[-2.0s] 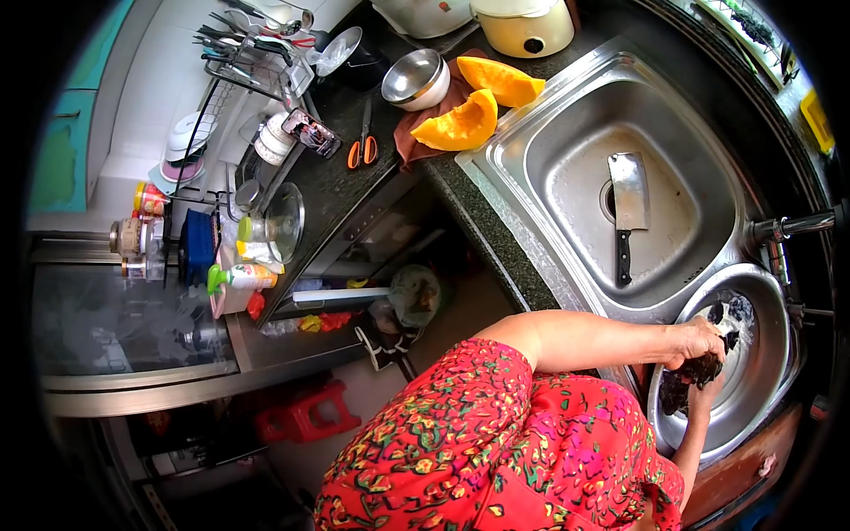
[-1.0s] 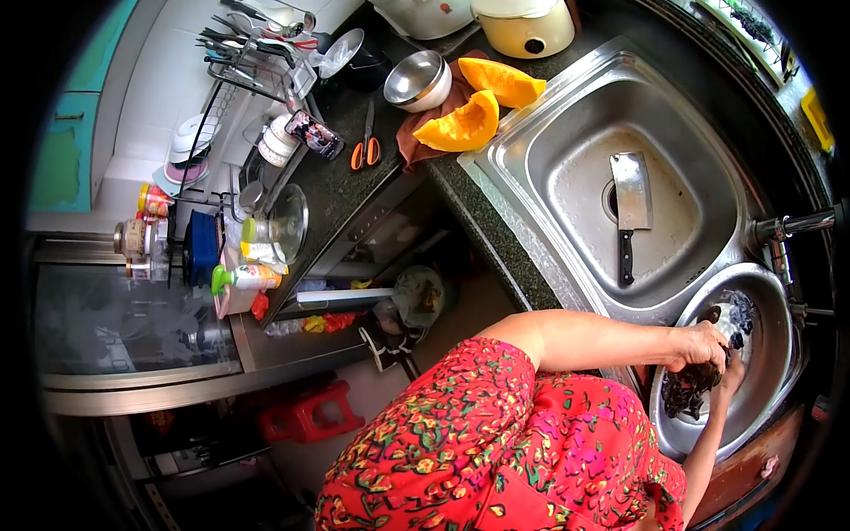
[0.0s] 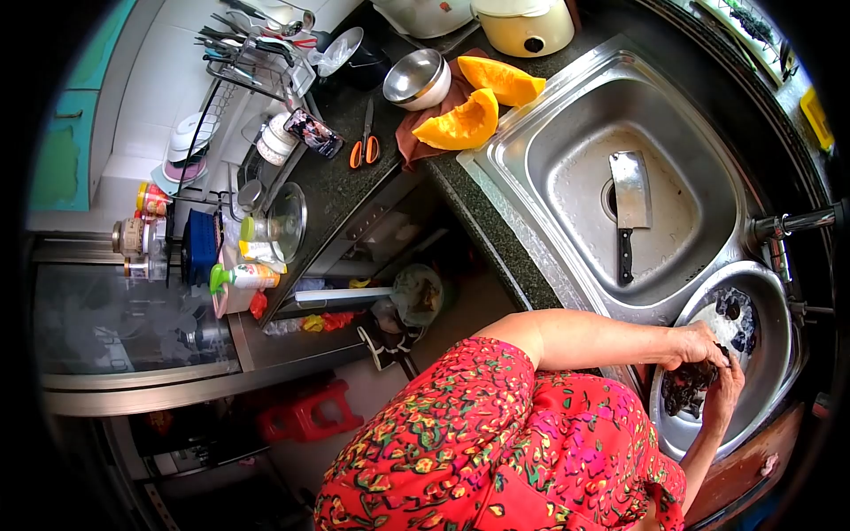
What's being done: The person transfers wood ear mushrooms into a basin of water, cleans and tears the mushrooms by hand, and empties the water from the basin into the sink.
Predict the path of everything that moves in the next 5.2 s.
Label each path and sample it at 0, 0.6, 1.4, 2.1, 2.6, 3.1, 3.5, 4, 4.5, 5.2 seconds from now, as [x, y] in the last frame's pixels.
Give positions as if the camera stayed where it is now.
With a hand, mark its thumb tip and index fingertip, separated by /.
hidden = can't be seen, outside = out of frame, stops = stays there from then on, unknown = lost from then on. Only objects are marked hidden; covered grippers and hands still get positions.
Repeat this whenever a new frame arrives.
bunch of dark wood ear mushrooms: [700, 372] [701, 366] [708, 333] [706, 344] [710, 368] [709, 359] [728, 354] [715, 353] [720, 327] [719, 345]
left hand: [720, 363]/[720, 365] [730, 355]/[729, 355] [725, 320]/[724, 323] [722, 333]/[721, 334] [725, 350]/[723, 356] [733, 336]/[730, 347] [739, 342]/[740, 347] [731, 343]/[733, 336] [734, 310]/[737, 309] [733, 333]/[735, 331]
right hand: [727, 360]/[720, 353] [732, 364]/[722, 342] [693, 367]/[697, 354] [732, 315]/[750, 313] [746, 354]/[747, 341] [717, 363]/[737, 339] [738, 355]/[751, 342] [752, 354]/[759, 337] [716, 328]/[726, 323] [732, 358]/[736, 354]

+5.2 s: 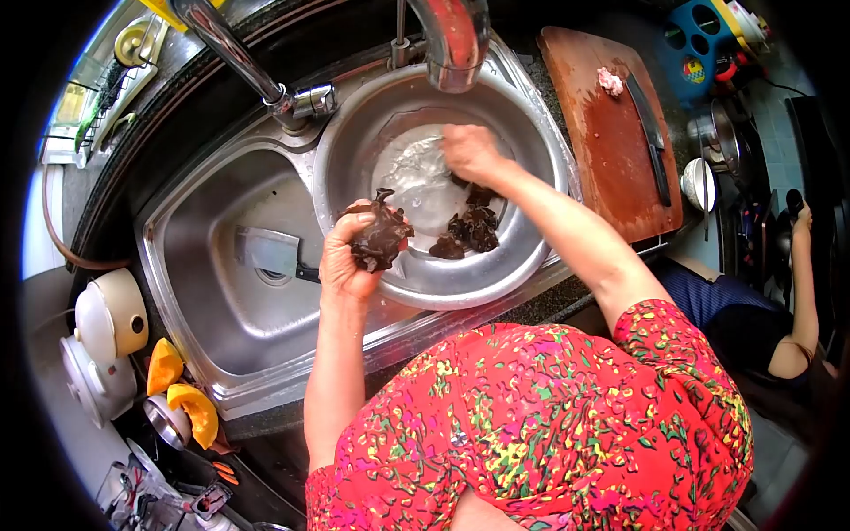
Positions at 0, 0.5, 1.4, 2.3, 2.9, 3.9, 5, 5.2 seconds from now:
bunch of dark wood ear mushrooms: [380, 235] [409, 246] [367, 286] [407, 237] [407, 232] [369, 245] [408, 232] [413, 232]
left hand: [366, 216]/[372, 203] [394, 217]/[403, 204] [391, 226]/[398, 217] [390, 207]/[406, 196] [393, 213]/[399, 198] [350, 224]/[359, 208] [416, 207]/[422, 201] [417, 207]/[418, 198]
right hand: [446, 159]/[443, 150] [471, 200]/[470, 192] [478, 188]/[478, 177] [421, 212]/[403, 200] [447, 158]/[443, 159] [442, 256]/[434, 235] [435, 227]/[420, 216] [435, 205]/[420, 198]

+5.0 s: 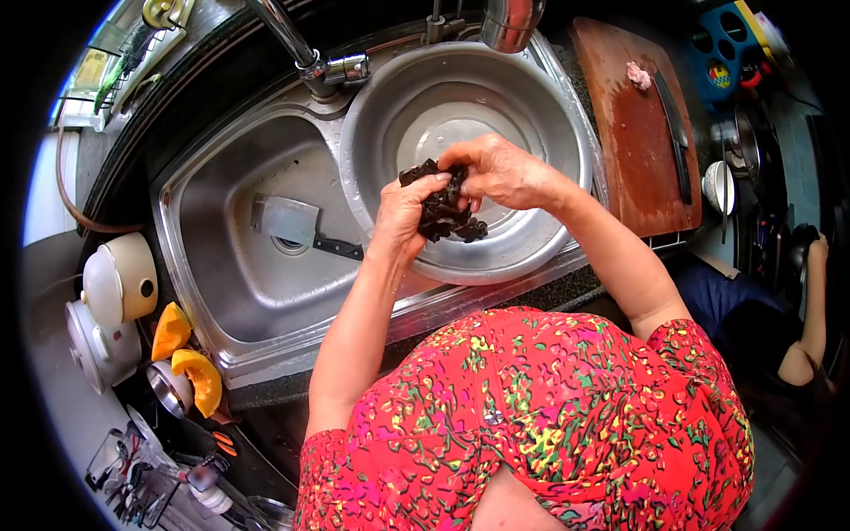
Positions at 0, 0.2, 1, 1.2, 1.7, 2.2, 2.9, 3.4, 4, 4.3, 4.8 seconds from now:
bunch of dark wood ear mushrooms: [437, 200] [441, 202] [385, 182] [373, 187] [381, 193] [402, 207] [434, 210] [430, 196] [442, 208] [433, 202] [356, 192]
left hand: [446, 177]/[451, 171] [448, 176]/[448, 168] [381, 169]/[393, 156] [369, 172]/[386, 163] [375, 181]/[391, 173] [405, 187]/[410, 179] [445, 175]/[445, 176] [434, 179]/[441, 172] [449, 184]/[453, 176] [433, 183]/[443, 172] [338, 172]/[364, 156]
right hand: [464, 197]/[450, 186] [466, 176]/[451, 168] [434, 222]/[424, 216] [457, 181]/[452, 177] [473, 208]/[458, 204] [477, 210]/[473, 206] [441, 205]/[440, 182] [457, 204]/[444, 152] [469, 181]/[449, 172] [476, 187]/[444, 146] [516, 175]/[509, 147]

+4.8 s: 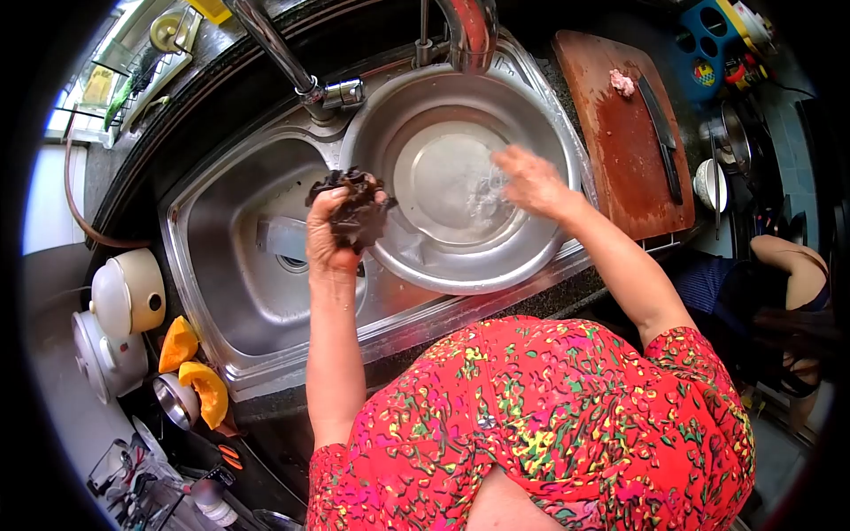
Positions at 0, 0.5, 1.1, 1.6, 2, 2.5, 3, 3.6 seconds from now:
bunch of dark wood ear mushrooms: [355, 208] [301, 258] [281, 295] [277, 270] [276, 268] [276, 265] [244, 282] [250, 281]
large round steel basin: [460, 178] [466, 181] [462, 242] [340, 335] [211, 327] [119, 387] [268, 319] [451, 218]
left hand: [337, 190]/[360, 175] [275, 247]/[291, 227] [259, 285]/[268, 268] [268, 258]/[271, 251] [264, 257]/[270, 251] [265, 254]/[271, 249] [237, 275]/[241, 263] [225, 271]/[240, 250]
right hand: [506, 188]/[499, 162] [558, 208]/[560, 195] [582, 249]/[580, 246] [522, 288]/[518, 274] [287, 225]/[283, 200] [116, 362]/[66, 348] [431, 239]/[427, 198] [577, 238]/[578, 219]

